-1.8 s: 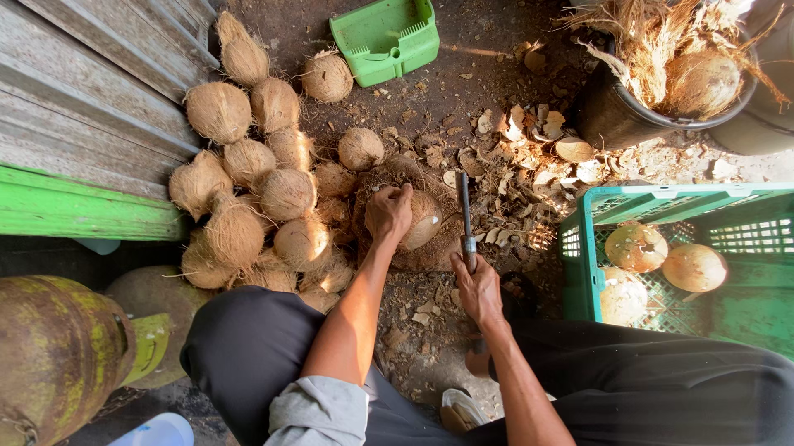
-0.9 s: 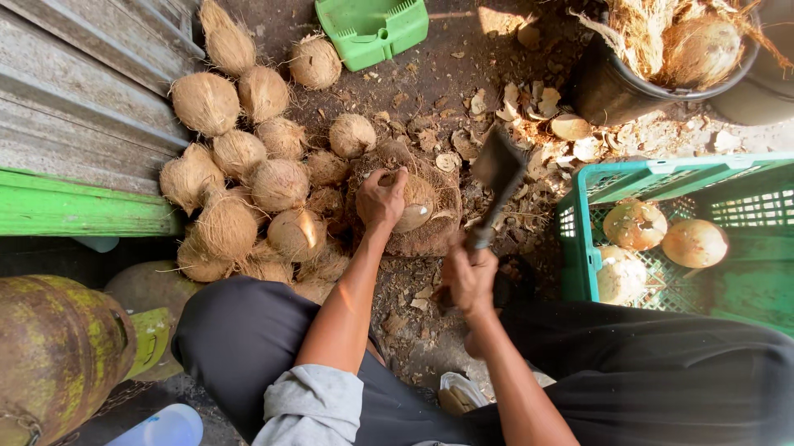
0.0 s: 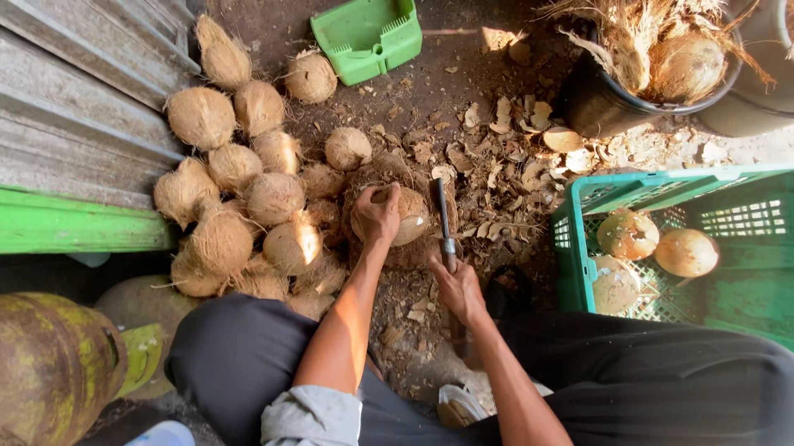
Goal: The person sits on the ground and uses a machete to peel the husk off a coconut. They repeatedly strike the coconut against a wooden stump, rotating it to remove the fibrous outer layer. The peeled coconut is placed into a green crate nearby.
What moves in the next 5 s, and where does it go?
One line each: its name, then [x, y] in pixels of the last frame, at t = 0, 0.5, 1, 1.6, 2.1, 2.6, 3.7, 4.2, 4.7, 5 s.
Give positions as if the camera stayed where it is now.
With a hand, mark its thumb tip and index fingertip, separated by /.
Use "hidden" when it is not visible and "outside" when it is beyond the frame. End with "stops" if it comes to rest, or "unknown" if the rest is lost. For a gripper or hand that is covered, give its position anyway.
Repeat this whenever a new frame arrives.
left hand: [396, 183]/[388, 200] [396, 184]/[391, 185] [396, 177]/[392, 186] [395, 183]/[391, 197] [381, 185]/[382, 197] [401, 192]/[389, 191] [393, 184]/[388, 195] [383, 193]/[381, 190] [383, 180]/[388, 192] [387, 181]/[383, 190]
right hand: [434, 257]/[441, 277] [438, 269]/[442, 279] [442, 262]/[448, 275] [440, 270]/[438, 279] [437, 255]/[449, 272] [450, 263]/[459, 278] [441, 267]/[442, 272] [436, 258]/[447, 264] [436, 264]/[437, 271] [451, 255]/[457, 278]

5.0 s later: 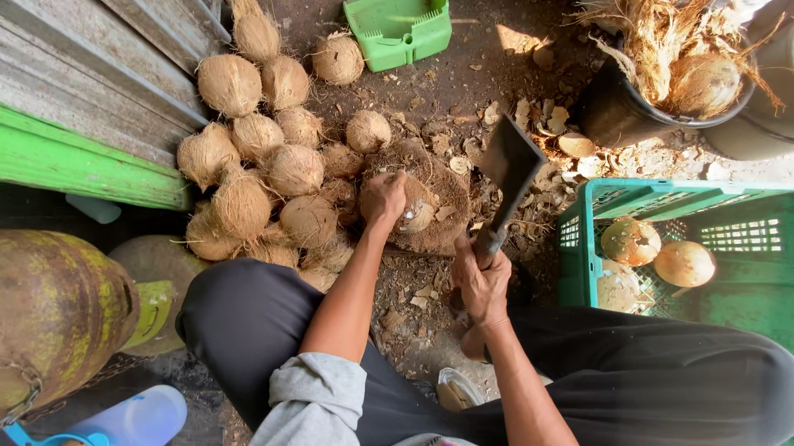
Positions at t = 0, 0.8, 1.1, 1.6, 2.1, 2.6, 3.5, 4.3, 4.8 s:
left hand: [399, 172]/[394, 180] [397, 173]/[395, 193] [404, 177]/[391, 195] [415, 186]/[390, 176] [402, 174]/[396, 186] [400, 176]/[400, 187] [416, 185]/[387, 175] [410, 192]/[388, 180] [403, 193]/[378, 200]
right hand: [460, 245]/[463, 269] [444, 248]/[453, 271] [440, 247]/[451, 266] [448, 248]/[453, 255] [456, 242]/[459, 261] [435, 256]/[441, 272] [429, 258]/[444, 280] [449, 256]/[447, 258] [444, 246]/[452, 263]

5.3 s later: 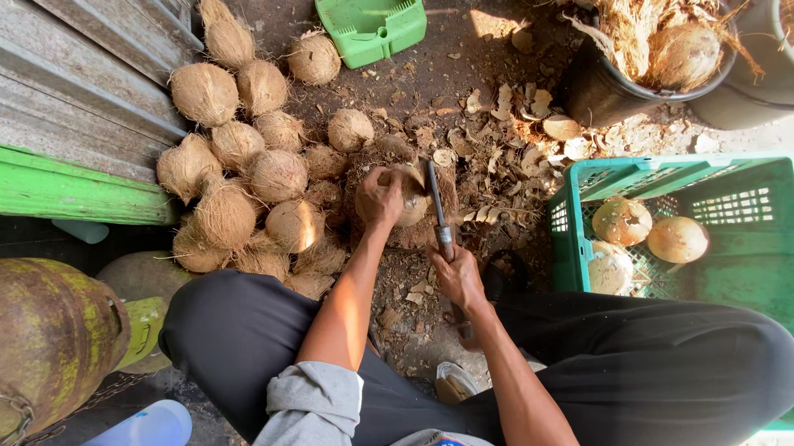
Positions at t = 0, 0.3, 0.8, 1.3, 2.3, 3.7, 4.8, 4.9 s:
left hand: [397, 167]/[390, 180] [394, 169]/[389, 185] [398, 168]/[395, 182] [392, 174]/[390, 183] [385, 176]/[384, 186] [413, 195]/[376, 183] [390, 173]/[387, 181] [390, 173]/[385, 186]
right hand: [430, 249]/[441, 268] [448, 237]/[450, 255] [429, 253]/[438, 268] [440, 235]/[442, 247] [427, 246]/[436, 264] [433, 249]/[441, 249] [427, 242]/[433, 254] [436, 239]/[441, 252]

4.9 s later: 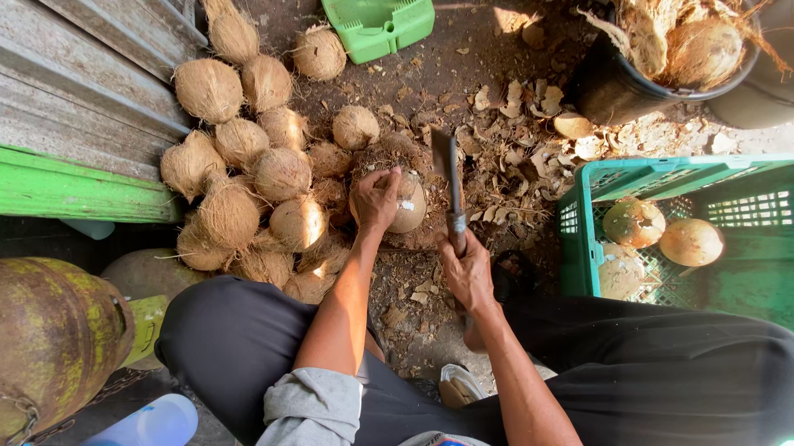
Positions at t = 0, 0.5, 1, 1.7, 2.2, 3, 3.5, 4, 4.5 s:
left hand: [396, 172]/[390, 184] [394, 173]/[392, 187] [393, 171]/[388, 181] [397, 176]/[391, 180] [400, 191]/[384, 178] [409, 194]/[392, 185] [400, 197]/[382, 184] [385, 181]/[372, 173] [397, 171]/[397, 184]
right hand: [441, 239]/[446, 253] [433, 244]/[437, 257] [429, 248]/[443, 265] [430, 253]/[442, 270] [436, 246]/[444, 258] [440, 265]/[445, 277] [428, 264]/[436, 278] [481, 241]/[484, 251] [445, 246]/[453, 262]

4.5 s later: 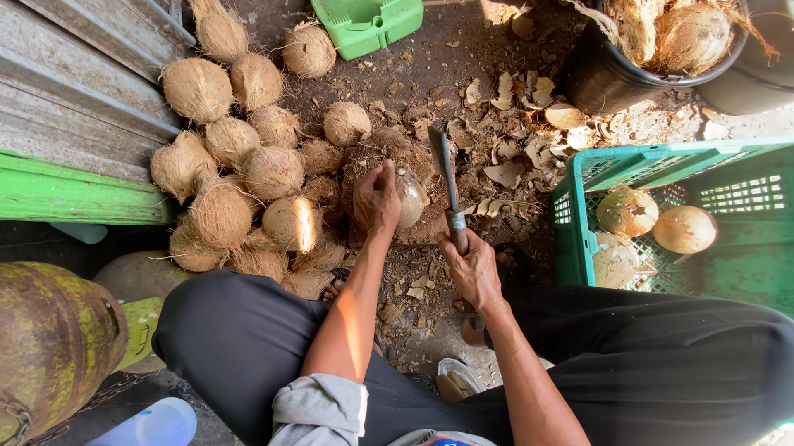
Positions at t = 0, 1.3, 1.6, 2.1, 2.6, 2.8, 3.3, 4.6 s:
left hand: [391, 166]/[391, 179] [398, 167]/[396, 176] [395, 171]/[395, 178] [390, 169]/[391, 175] [388, 169]/[390, 175] [394, 173]/[376, 168] [400, 174]/[383, 181] [408, 190]/[353, 181]
right hand: [440, 239]/[449, 255] [437, 243]/[443, 260] [450, 228]/[458, 246] [442, 232]/[451, 253] [435, 251]/[439, 265] [431, 245]/[442, 260] [431, 241]/[444, 259] [423, 257]/[435, 270]

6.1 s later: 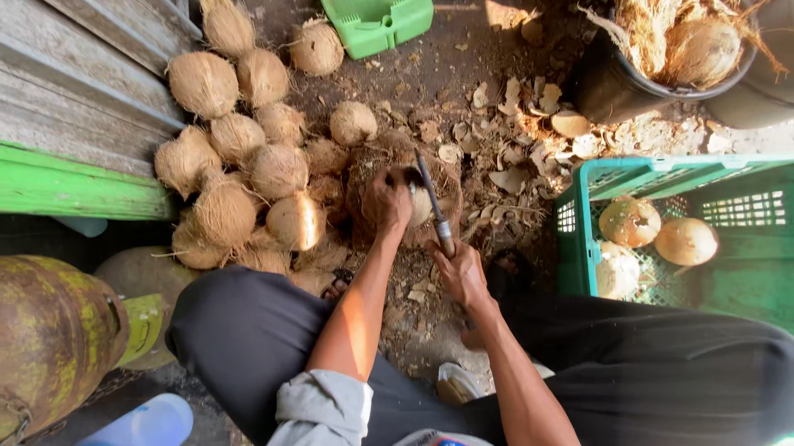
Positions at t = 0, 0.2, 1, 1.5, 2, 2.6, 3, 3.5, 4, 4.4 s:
left hand: [393, 166]/[399, 181] [394, 166]/[394, 182] [394, 170]/[396, 184] [392, 168]/[391, 179] [391, 167]/[391, 180] [402, 183]/[377, 172] [399, 177]/[389, 180] stops
right hand: [429, 245]/[443, 265] [437, 239]/[440, 249] [439, 242]/[448, 260] [427, 248]/[441, 265] [429, 250]/[444, 270] [444, 235]/[455, 255] [433, 249]/[434, 259] [437, 245]/[450, 263] [433, 251]/[439, 260] [435, 251]/[441, 267]

